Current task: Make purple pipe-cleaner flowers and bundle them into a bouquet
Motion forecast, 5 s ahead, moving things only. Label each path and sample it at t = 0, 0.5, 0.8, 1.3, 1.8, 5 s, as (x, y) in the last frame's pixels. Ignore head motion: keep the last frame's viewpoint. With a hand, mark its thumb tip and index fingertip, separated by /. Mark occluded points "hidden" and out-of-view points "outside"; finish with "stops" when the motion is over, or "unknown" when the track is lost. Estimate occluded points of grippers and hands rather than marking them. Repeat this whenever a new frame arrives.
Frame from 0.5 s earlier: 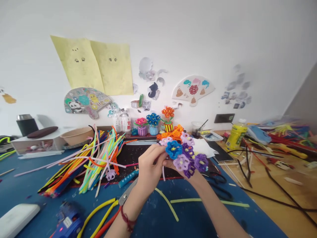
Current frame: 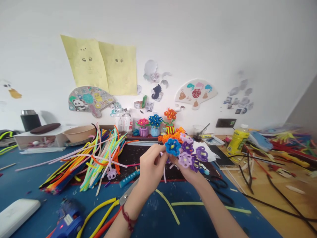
purple pipe-cleaner flower bouquet: hidden hidden (179, 160) (174, 164) (177, 160) hidden
blue pipe-cleaner flower: (173, 147) (163, 143) (159, 145) (157, 146) (160, 144) (165, 139)
left hand: (167, 153)/(171, 152) (159, 145)/(160, 145) (159, 145)/(158, 148) (155, 146)/(155, 147) (156, 147)/(155, 145) (157, 144)/(156, 150)

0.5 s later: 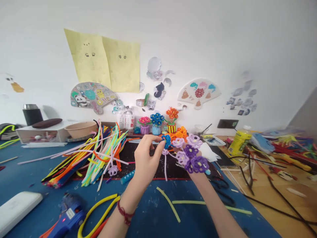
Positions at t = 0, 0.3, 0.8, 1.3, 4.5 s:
purple pipe-cleaner flower bouquet: hidden (181, 158) (176, 162) (179, 159) hidden
blue pipe-cleaner flower: (166, 141) (162, 142) (159, 144) (163, 142) (168, 137)

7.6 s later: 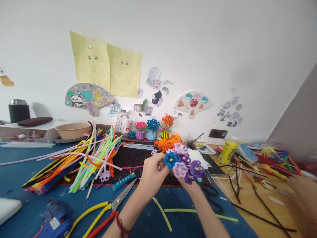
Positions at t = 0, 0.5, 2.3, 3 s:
purple pipe-cleaner flower bouquet: (187, 165) (184, 159) (166, 160) (154, 147)
blue pipe-cleaner flower: (171, 159) (151, 141) hidden hidden
left hand: (168, 166)/(168, 170) (158, 144)/(157, 149) (175, 170)/(169, 153) (161, 151)/(161, 153)
right hand: (164, 152)/(167, 147) (172, 152)/(172, 160) (159, 166)/(154, 163) (158, 157)/(153, 155)

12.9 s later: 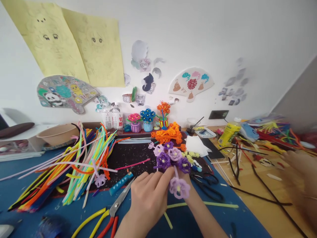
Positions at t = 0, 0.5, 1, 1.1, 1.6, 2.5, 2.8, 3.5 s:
purple pipe-cleaner flower bouquet: (171, 161) (167, 169) (166, 157) (166, 156) (161, 158) (164, 156) (162, 159) (166, 157)
left hand: (163, 179)/(173, 169) (179, 172)/(186, 165) (141, 135)/(136, 121) (138, 146)/(134, 133) (149, 172)/(154, 153) (156, 178)/(157, 179) (179, 189)/(181, 180) (155, 175)/(160, 184)

